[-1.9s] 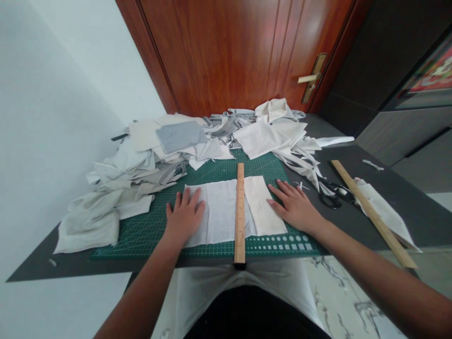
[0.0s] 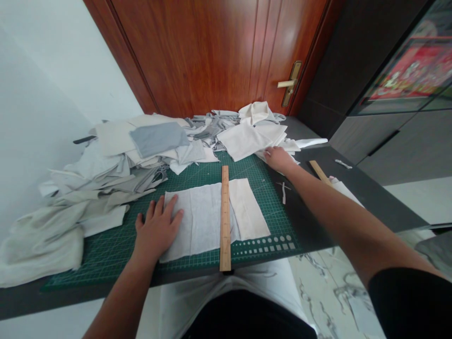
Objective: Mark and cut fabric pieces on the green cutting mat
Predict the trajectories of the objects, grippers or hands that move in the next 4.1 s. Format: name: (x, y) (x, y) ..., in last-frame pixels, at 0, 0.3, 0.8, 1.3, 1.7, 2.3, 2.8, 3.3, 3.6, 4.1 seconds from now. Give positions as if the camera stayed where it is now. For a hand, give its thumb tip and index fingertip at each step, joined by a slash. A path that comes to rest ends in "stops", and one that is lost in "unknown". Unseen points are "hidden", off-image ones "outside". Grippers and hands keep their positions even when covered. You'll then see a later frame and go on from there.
black tailor scissors: (307, 190) (307, 190) (307, 190) (307, 190) (307, 190) (307, 190) (318, 178) (257, 197) (219, 205) (204, 208)
right hand: (266, 153)/(268, 152) (294, 164)/(299, 158) (288, 168)/(286, 162) unknown

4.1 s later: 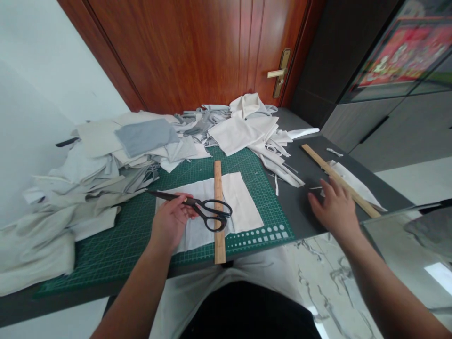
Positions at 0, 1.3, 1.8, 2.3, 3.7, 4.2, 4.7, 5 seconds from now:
bunch of white fabric strips: (276, 159) (280, 154) (313, 128) hidden (285, 149) stops
right hand: (308, 191)/(314, 179) (293, 157)/(293, 163) (319, 127)/(322, 122) unknown

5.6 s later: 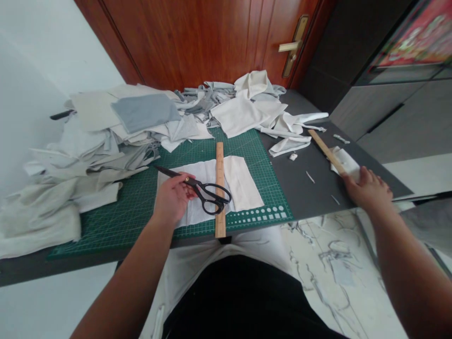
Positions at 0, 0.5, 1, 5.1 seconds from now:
long wooden ruler: (338, 167) (326, 168) (315, 171) (302, 164)
tapered white fabric scrap: (349, 163) (336, 159) (325, 167) (325, 167)
right hand: (345, 172)/(360, 167) (315, 179)/(325, 166) (287, 190)/(289, 177) (280, 98)/(282, 92)

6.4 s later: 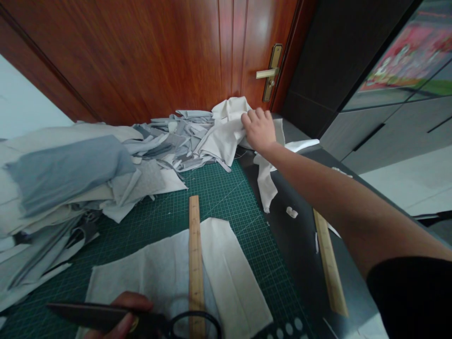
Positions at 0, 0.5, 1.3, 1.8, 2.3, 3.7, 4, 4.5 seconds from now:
black tailor scissors: hidden (147, 328) (146, 330) (146, 337) (193, 290) (252, 244) stops
fabric stack with blue-grey top piece: (71, 172) (71, 172) (71, 172) (71, 172) (71, 172) (71, 172) (73, 170) (73, 162)
right hand: (244, 126)/(242, 120) (211, 172)/(217, 164) (178, 208)/(182, 203) outside (197, 305)/(192, 283) (251, 244)/(254, 241) (248, 246)/(251, 240) (283, 225)/(283, 209)

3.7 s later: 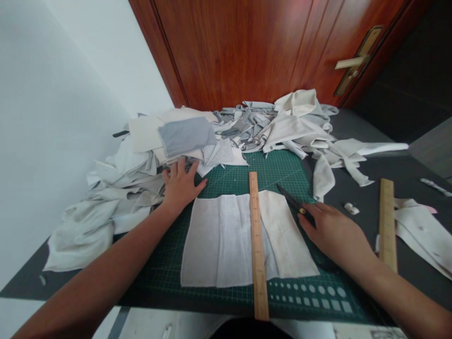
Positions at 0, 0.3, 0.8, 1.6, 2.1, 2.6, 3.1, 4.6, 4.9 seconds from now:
black tailor scissors: (304, 213) (303, 214) (306, 214) (306, 214) (306, 214) (306, 214) (306, 214) (306, 214) (315, 220)
short wooden ruler: (258, 241) (258, 241) (258, 241) (258, 241) (258, 241) (258, 241) (251, 229) (247, 228) (254, 229)
pointed white fabric piece: (225, 154) (225, 154) (218, 154) (220, 148) (225, 137) (232, 150) stops
light grey and cream fabric panel: (243, 240) (243, 240) (243, 240) (243, 240) (243, 240) (243, 240) (243, 240) (241, 231) (245, 229)
left hand: (205, 179)/(198, 160) (212, 169)/(212, 151) (206, 147)/(202, 148) (244, 168)/(246, 154) (254, 149)/(253, 146) (266, 217)/(269, 192) (260, 232)/(265, 208) (256, 229)/(256, 207) (264, 228)/(260, 204)
right hand: (302, 213)/(303, 214) (299, 214)/(300, 212) (338, 207)/(340, 197) (313, 227)/(312, 211) (312, 224)/(311, 209) (293, 264)/(294, 232) (281, 244)/(278, 219) (340, 246)/(334, 227) (323, 247)/(327, 236)

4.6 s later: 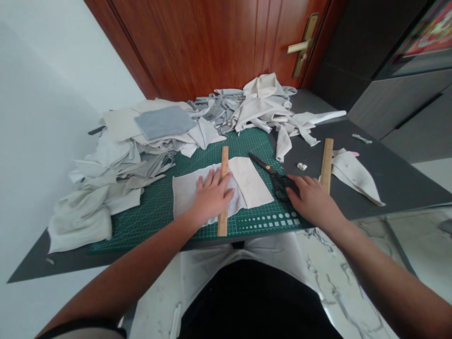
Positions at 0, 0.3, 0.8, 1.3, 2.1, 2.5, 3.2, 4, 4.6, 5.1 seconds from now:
black tailor scissors: (272, 171) (274, 174) (288, 177) (287, 205) (287, 264) (277, 258) (270, 252) (266, 247) stops
left hand: (232, 191)/(231, 175) (238, 188)/(234, 172) (238, 189)/(233, 172) (241, 194)/(237, 185) (242, 209)/(242, 209) (242, 209)/(242, 214) (241, 210)/(243, 215) stops
right hand: (290, 187)/(288, 177) (280, 191)/(284, 185) (289, 190)/(295, 194) (298, 234)/(292, 227) (308, 294)/(302, 310) (283, 283)/(286, 299) (273, 278)/(282, 298) (267, 268)/(277, 287) (263, 270)/(273, 282) (260, 267)/(269, 277)

